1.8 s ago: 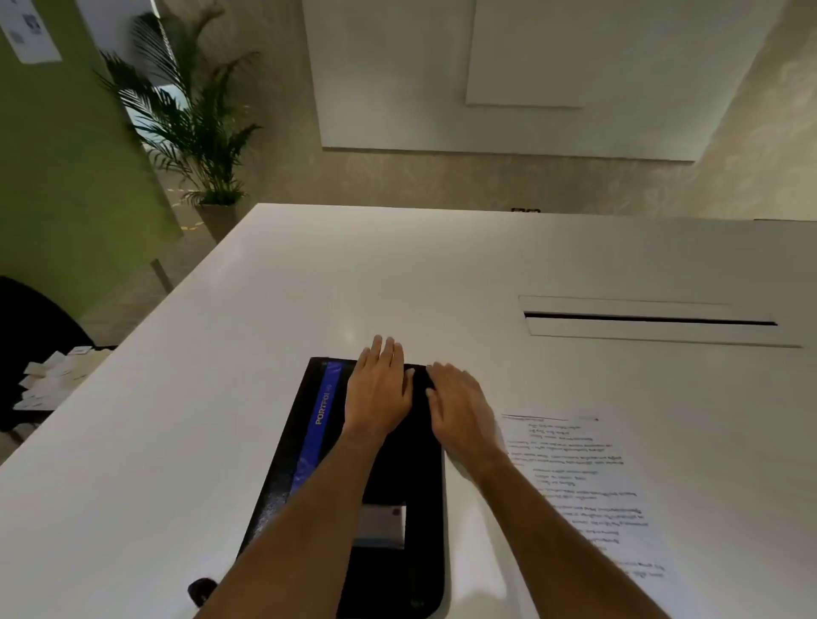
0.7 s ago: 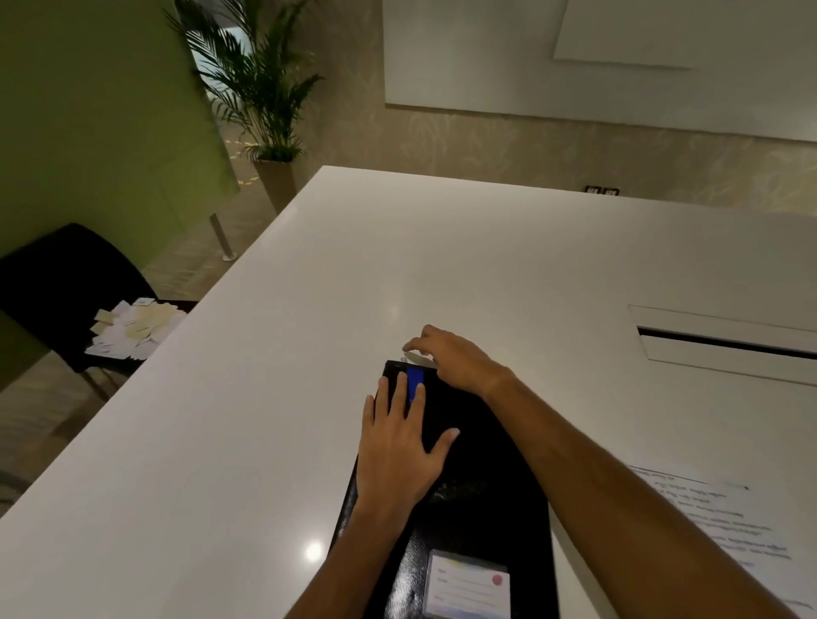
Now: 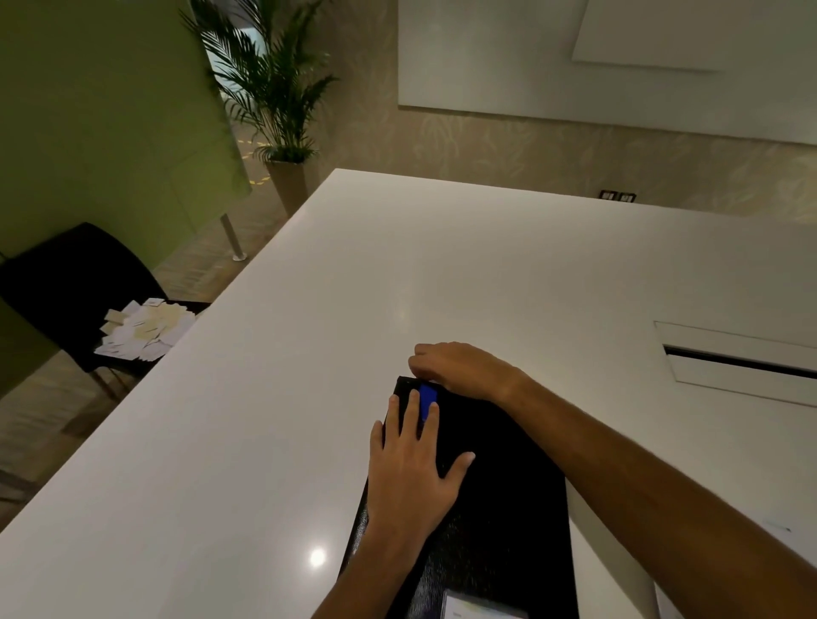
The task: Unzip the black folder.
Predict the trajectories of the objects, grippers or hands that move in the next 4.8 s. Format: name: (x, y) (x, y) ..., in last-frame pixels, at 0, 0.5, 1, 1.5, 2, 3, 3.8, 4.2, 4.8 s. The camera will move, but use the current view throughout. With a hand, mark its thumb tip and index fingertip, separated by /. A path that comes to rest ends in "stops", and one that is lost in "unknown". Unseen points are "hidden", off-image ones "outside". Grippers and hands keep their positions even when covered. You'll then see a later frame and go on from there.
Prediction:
black zippered portfolio folder: (466, 523) (465, 515) (463, 518) (465, 524) (454, 525) (453, 533) (456, 538) (460, 538) (465, 544)
left hand: (469, 448)/(432, 408) (469, 448)/(431, 400) (468, 446)/(428, 399) (470, 450)/(433, 404) (536, 483)/(511, 421) (535, 465)/(507, 409) (538, 473)/(507, 414) outside/(559, 555) outside/(558, 555)
right hand: (420, 380)/(431, 381) (439, 380)/(449, 385) (494, 387)/(496, 395) (542, 401)/(540, 411) (550, 408)/(549, 413) (574, 482)/(578, 493) (591, 612)/outside outside outside

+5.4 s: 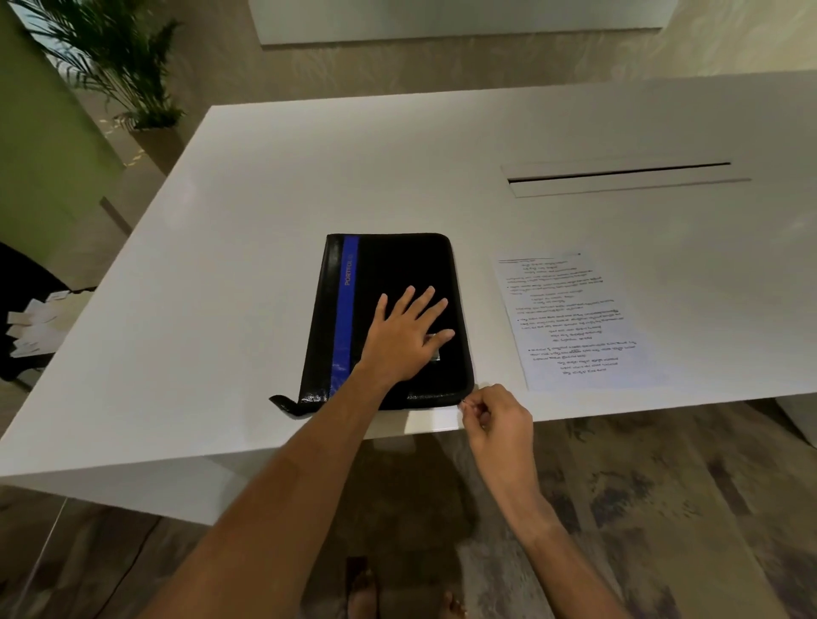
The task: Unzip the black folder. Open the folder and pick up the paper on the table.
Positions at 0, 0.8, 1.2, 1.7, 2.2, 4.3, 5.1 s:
black zippered portfolio folder: (387, 319) (391, 317) (390, 317) (393, 317) (391, 322) (303, 342) (302, 326)
left hand: (448, 329)/(442, 297) (416, 366)/(434, 331) (416, 364)/(433, 330) (418, 363)/(435, 329) (419, 369)/(435, 330) (169, 373)/(148, 337) (386, 283)/(388, 284)
right hand: (469, 407)/(468, 411) (445, 412)/(441, 416) (401, 417)/(396, 419) (325, 419)/(322, 420) (296, 428)/(296, 428) (432, 325)/(436, 327) (609, 306)/(639, 305)

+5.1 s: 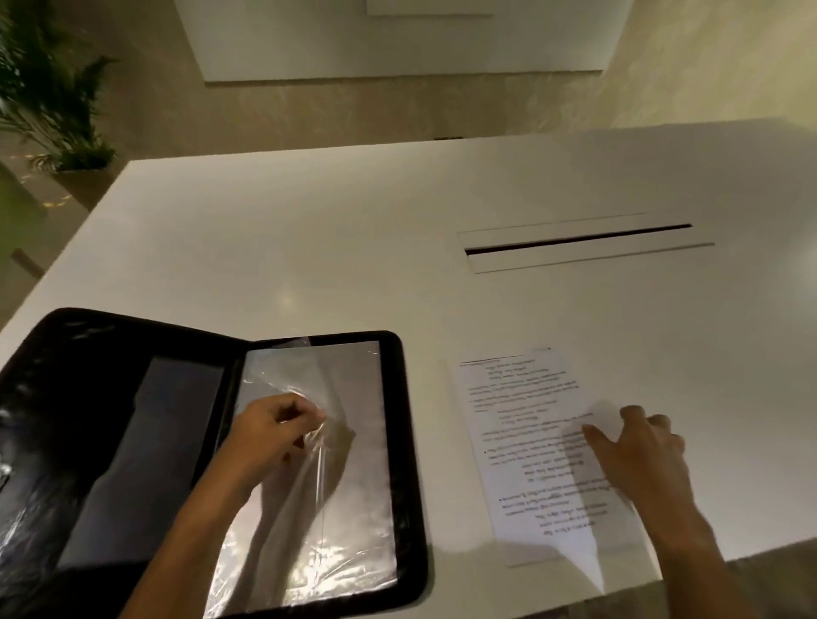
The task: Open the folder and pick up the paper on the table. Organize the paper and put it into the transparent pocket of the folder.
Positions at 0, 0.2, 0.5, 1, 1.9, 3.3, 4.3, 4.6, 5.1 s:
stack of printed white papers: (536, 447) (536, 447) (533, 447) (537, 443) (576, 345) (540, 449) (568, 410) (579, 365) (594, 357)
left hand: (319, 419)/(319, 425) (361, 402)/(364, 403) (468, 419)/(463, 425) (477, 414)/(449, 404) (525, 346)/(517, 318) (494, 397)/(454, 372) (521, 382)/(486, 358) (537, 364)/(529, 333) (542, 370)/(544, 354)
right hand: (592, 430)/(624, 422) (578, 434)/(616, 429) (559, 438)/(609, 424) (557, 439)/(606, 418) (602, 374)/(624, 337) (578, 441)/(568, 422) (605, 430)/(606, 386) (611, 391)/(620, 354) (602, 378)/(623, 365)

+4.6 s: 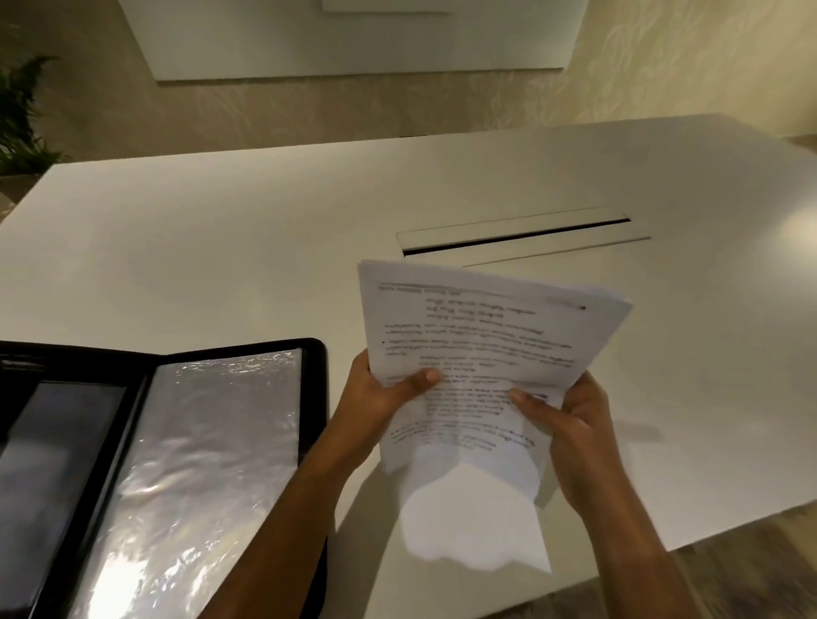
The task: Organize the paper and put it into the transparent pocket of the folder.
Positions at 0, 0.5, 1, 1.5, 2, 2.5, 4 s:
stack of printed white papers: (475, 370) (486, 362) (501, 361) (477, 365) (338, 319) (307, 331) (281, 205)
left hand: (435, 370)/(430, 338) (441, 377)/(444, 360) (443, 381)/(449, 365) (418, 385)/(425, 370) (286, 324)/(291, 316) (209, 375)/(214, 362) (238, 362)/(232, 353)
right hand: (512, 395)/(523, 356) (500, 383)/(515, 369) (520, 382)/(531, 370) (508, 383)/(514, 369) (373, 331)/(369, 324) (326, 338)/(341, 320) (287, 241)/(305, 227)

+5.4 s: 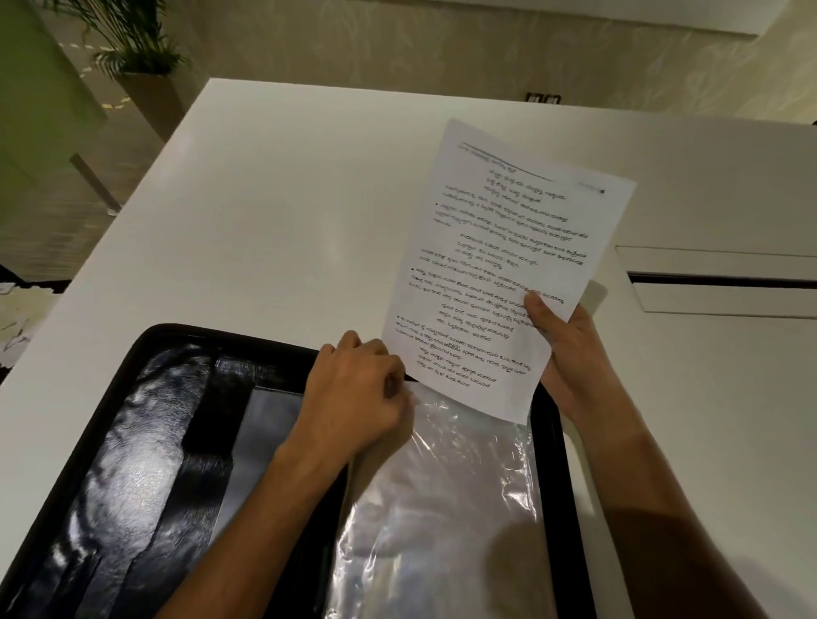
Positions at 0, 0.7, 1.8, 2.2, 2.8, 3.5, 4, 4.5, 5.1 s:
stack of printed white papers: (500, 274) (485, 280) (475, 295) (481, 286) (490, 261) (484, 268) (474, 269) (456, 286) (446, 326)
left hand: (406, 385)/(399, 379) (403, 394)/(395, 390) (394, 392)/(379, 383) (393, 385)/(383, 377) (387, 390)/(382, 382) (393, 396)/(383, 390) (396, 396)/(385, 386) (397, 396)/(381, 388) (400, 384)/(385, 373)
right hand: (529, 293)/(522, 270) (516, 297)/(508, 273) (508, 300)/(503, 284) (514, 298)/(507, 274) (524, 285)/(521, 265) (521, 283)/(512, 264) (509, 282)/(502, 261) (498, 289)/(487, 273) (481, 327)/(471, 305)

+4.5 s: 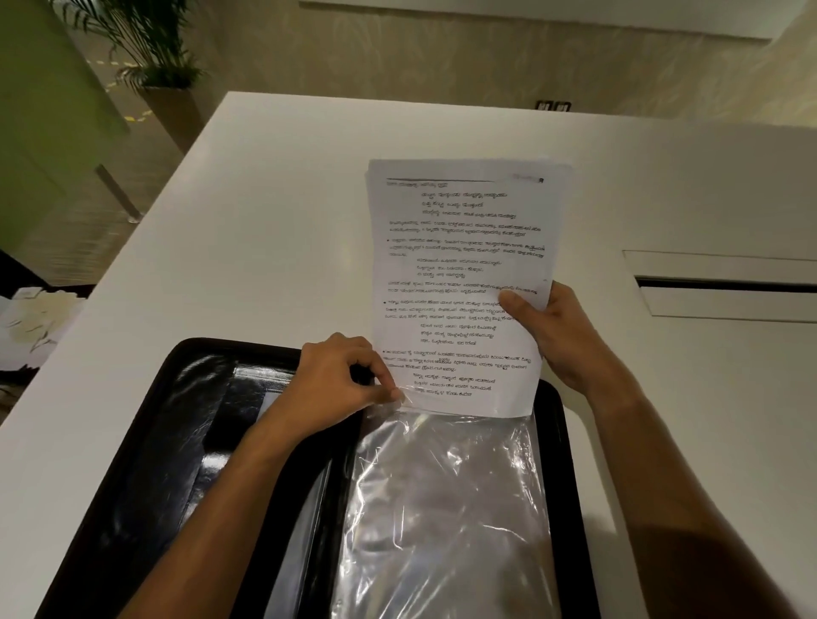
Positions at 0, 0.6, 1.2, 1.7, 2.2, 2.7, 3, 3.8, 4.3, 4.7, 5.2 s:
stack of printed white papers: (462, 288) (452, 327) (460, 330) (464, 325) (451, 347) (459, 384) (452, 387) (444, 459) (444, 493) (440, 529) (440, 553)
left hand: (404, 395)/(389, 387) (407, 383)/(392, 372) (517, 432)/(503, 414) (515, 429)/(507, 429) (521, 399)/(524, 398) (449, 401)/(438, 396) (446, 396)/(437, 388) (442, 393)/(428, 389) (432, 391)/(418, 391) (437, 388)/(427, 387) (434, 381)/(429, 385)
right hand: (503, 291)/(492, 276) (487, 328)/(477, 307) (491, 335)/(486, 313) (497, 331)/(491, 308) (484, 344)/(475, 319) (495, 385)/(483, 343) (502, 331)/(491, 315) (495, 364)/(497, 329) (503, 365)/(504, 348) (486, 367)/(490, 388) (482, 418)/(483, 416)

